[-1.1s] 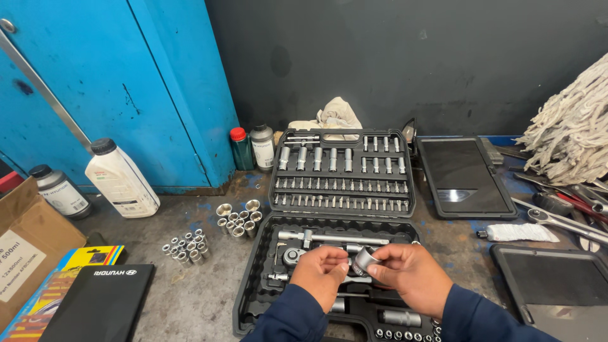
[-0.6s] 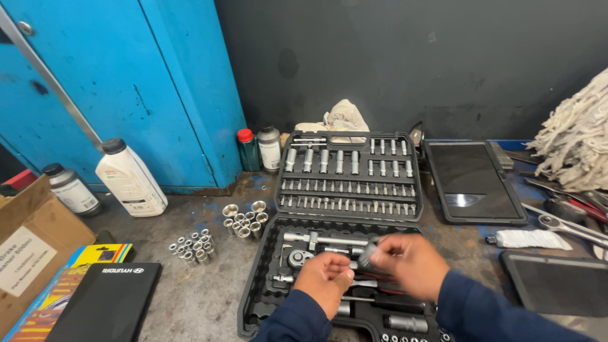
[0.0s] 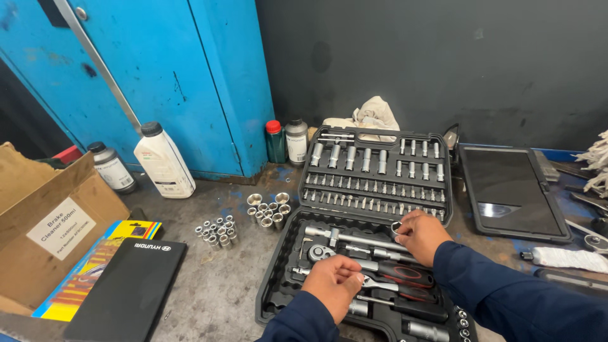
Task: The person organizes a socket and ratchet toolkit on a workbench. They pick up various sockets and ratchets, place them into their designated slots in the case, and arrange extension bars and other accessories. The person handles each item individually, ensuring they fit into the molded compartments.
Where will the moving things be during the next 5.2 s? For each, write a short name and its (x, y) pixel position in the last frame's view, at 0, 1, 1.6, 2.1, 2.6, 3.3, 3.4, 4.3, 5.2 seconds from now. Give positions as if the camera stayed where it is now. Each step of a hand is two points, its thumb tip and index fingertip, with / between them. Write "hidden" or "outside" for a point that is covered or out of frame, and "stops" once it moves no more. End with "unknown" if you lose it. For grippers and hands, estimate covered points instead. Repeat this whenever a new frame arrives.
chrome socket: (267, 224) (267, 223) (330, 222) (339, 239) (357, 255) (362, 215) (362, 216) (366, 224) (366, 224)
chrome socket: (277, 220) (277, 220) (277, 220) (277, 220) (277, 220) (277, 220) (277, 220) (298, 209) (356, 247)
left hand: (361, 278)/(360, 272) (265, 225)/(264, 222) (318, 223)/(326, 224) (331, 234)/(333, 241) (350, 255)/(343, 235) (322, 237)/(321, 237) (309, 231)/(309, 232) (294, 212)/(298, 207) (354, 254)/(356, 258)
right hand: (400, 239)/(401, 235) (358, 234)/(359, 231) (331, 245)/(332, 217) (344, 261)/(340, 239) (358, 268)/(354, 256) (365, 221)/(365, 217) (364, 222)/(364, 217) (350, 234)/(349, 231) (364, 285)/(365, 254)

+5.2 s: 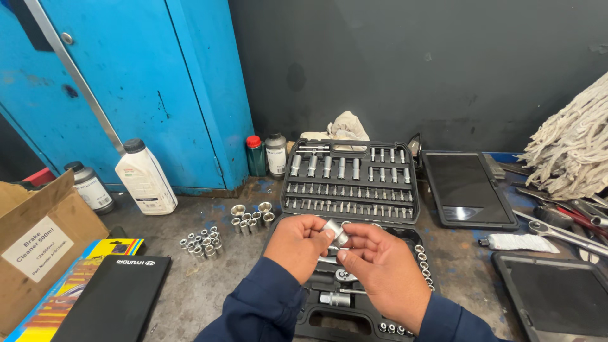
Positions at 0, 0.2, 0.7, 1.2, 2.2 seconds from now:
chrome socket: (335, 233) (337, 233) (338, 242) (334, 242) (332, 216)
left hand: (333, 233)/(335, 237) (334, 234)/(335, 235) (335, 246)/(335, 245) (330, 248)/(324, 236) (313, 246)/(312, 246)
right hand: (342, 257)/(342, 233) (345, 257)/(343, 235) (342, 261)/(338, 230) (339, 248)/(339, 245) (334, 218)/(334, 217)

